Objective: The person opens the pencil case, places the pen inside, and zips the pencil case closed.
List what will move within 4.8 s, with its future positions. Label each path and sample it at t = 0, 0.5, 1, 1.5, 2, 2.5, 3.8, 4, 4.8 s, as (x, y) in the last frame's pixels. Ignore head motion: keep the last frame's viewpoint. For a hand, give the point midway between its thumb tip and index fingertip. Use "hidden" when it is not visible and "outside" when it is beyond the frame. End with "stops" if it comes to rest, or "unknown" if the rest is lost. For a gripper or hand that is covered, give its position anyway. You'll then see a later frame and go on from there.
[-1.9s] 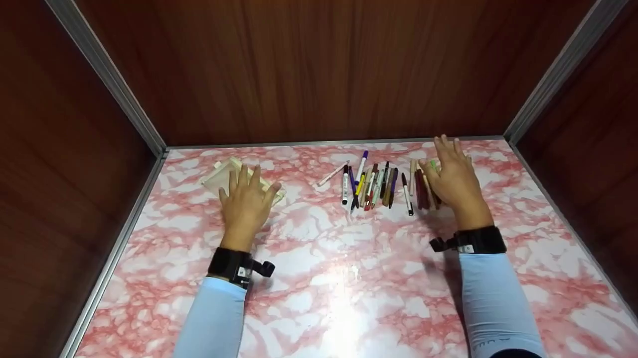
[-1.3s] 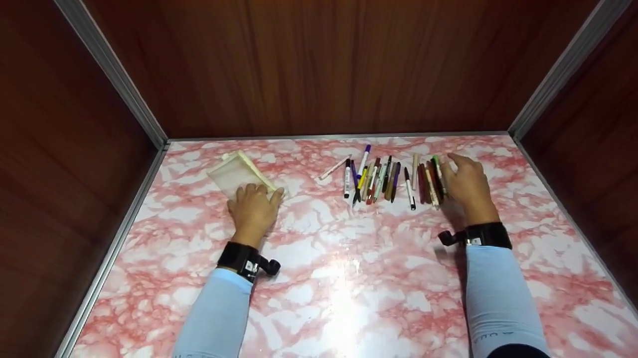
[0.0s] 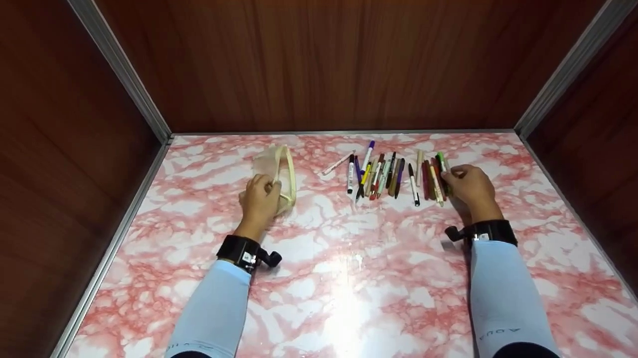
translucent cream mesh pencil case: (276, 176) (288, 183) stops
tan pen: (449, 169) (449, 169) (452, 172) (449, 174) (402, 164) (333, 173) hidden hidden hidden
right hand: (452, 168) (454, 170) (460, 173) (453, 159) (401, 144) (333, 154) (310, 164) (342, 159) (448, 161)

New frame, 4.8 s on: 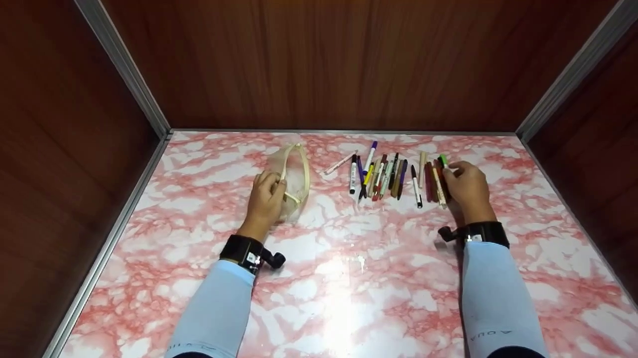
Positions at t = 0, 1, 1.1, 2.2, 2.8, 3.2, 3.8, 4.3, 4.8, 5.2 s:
white marker with green cap: (447, 167) (455, 171) (455, 172) (443, 158) (359, 156) (310, 168) (282, 178) hidden hidden hidden
right hand: (451, 163) (461, 174) (460, 174) (446, 155) (365, 155) (315, 167) (307, 172) (383, 154) (440, 157) (454, 164)

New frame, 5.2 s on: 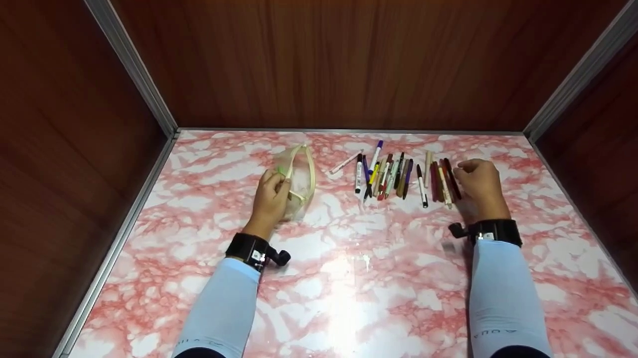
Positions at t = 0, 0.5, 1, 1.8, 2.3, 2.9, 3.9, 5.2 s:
dark brown pen: (454, 179) (452, 178) (457, 178) (460, 183) (459, 165) (375, 165) (299, 178) hidden
right hand: (460, 164) (457, 171) (459, 172) (467, 173) (462, 156) (381, 152) (304, 170) (435, 156)

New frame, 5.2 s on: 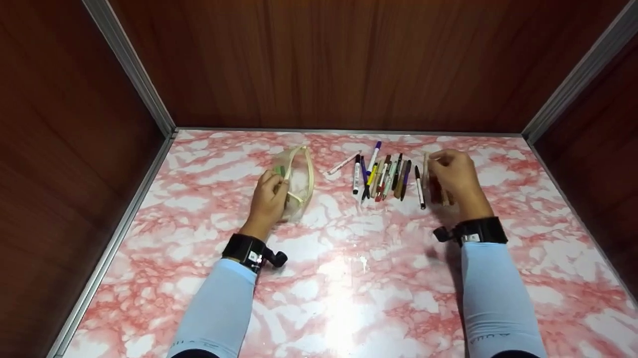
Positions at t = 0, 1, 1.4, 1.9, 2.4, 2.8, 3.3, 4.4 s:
red pen: hidden (446, 181) (446, 181) (442, 176) (442, 175) (444, 174) (430, 167) (317, 166)
right hand: (434, 157) (451, 175) (448, 176) (443, 178) (446, 175) (446, 172) (438, 150) (326, 153)

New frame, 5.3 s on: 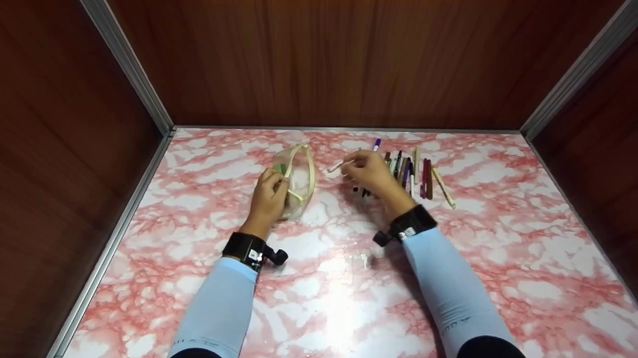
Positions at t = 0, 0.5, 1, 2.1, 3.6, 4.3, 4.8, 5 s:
pale yellow pen: (444, 187) (444, 187) (444, 187) (441, 181) (410, 161) (360, 152) (316, 165) (308, 168)
right hand: (349, 162) (409, 154) (443, 163) (445, 175) (421, 140) (375, 135) (332, 151) (320, 158)

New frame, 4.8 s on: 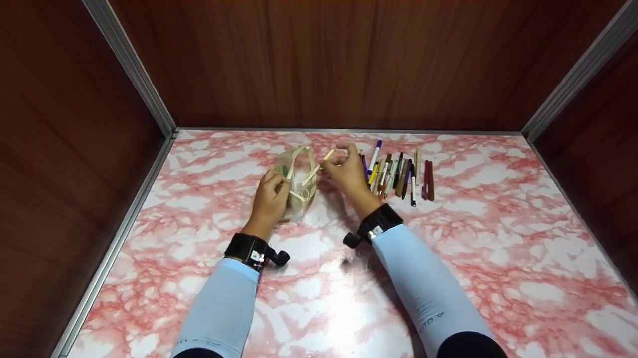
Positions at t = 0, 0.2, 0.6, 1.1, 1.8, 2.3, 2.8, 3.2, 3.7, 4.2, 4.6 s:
reddish brown pen: (431, 181) (431, 181) (431, 181) (431, 181) (431, 181) (433, 180) (435, 181) (437, 183) (435, 173) (420, 162) (404, 155)
right hand: (334, 152) (322, 159) (325, 169) (390, 159) (439, 155) (435, 160) (436, 166) (435, 171) (441, 159) (432, 143) (419, 142)

